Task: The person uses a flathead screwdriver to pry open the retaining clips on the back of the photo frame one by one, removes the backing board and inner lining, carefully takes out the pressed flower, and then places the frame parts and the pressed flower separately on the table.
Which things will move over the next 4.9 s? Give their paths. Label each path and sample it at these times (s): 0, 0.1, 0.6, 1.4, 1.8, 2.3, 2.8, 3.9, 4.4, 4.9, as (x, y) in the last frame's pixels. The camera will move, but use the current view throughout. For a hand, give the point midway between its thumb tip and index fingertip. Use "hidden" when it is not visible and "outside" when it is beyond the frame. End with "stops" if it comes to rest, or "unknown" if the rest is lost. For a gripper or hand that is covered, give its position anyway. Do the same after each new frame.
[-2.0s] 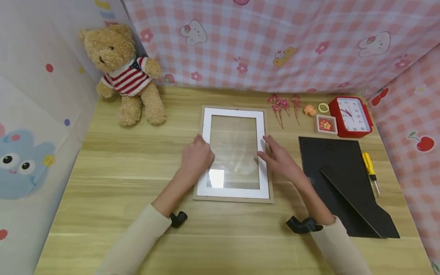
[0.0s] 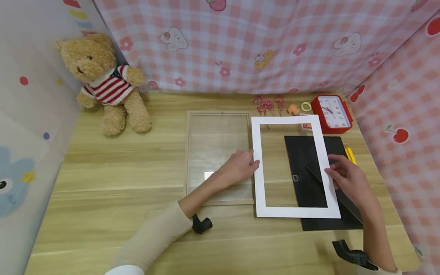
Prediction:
white rectangular photo mat: (293, 164) (298, 167) (299, 170) (297, 179) stops
left hand: (252, 163) (256, 164) (259, 167) (261, 171) (245, 160) (179, 148) (187, 145) (188, 145) (187, 148) (190, 145)
right hand: (318, 162) (323, 165) (323, 167) (322, 173) (322, 172) (262, 147) (246, 152) stops

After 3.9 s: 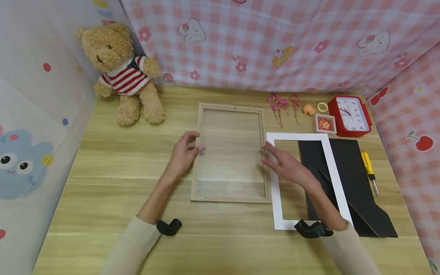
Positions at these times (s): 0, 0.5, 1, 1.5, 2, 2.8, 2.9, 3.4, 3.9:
clear glass pane: (232, 147) (232, 148) (231, 146) (230, 146) (210, 151) (160, 169) (154, 171) (142, 172) hidden
left hand: (200, 140) (198, 142) (202, 140) (195, 135) (181, 136) (131, 155) (127, 157) (117, 154) unknown
right hand: (258, 153) (256, 154) (257, 154) (259, 148) (249, 154) (200, 173) (196, 177) (183, 177) unknown

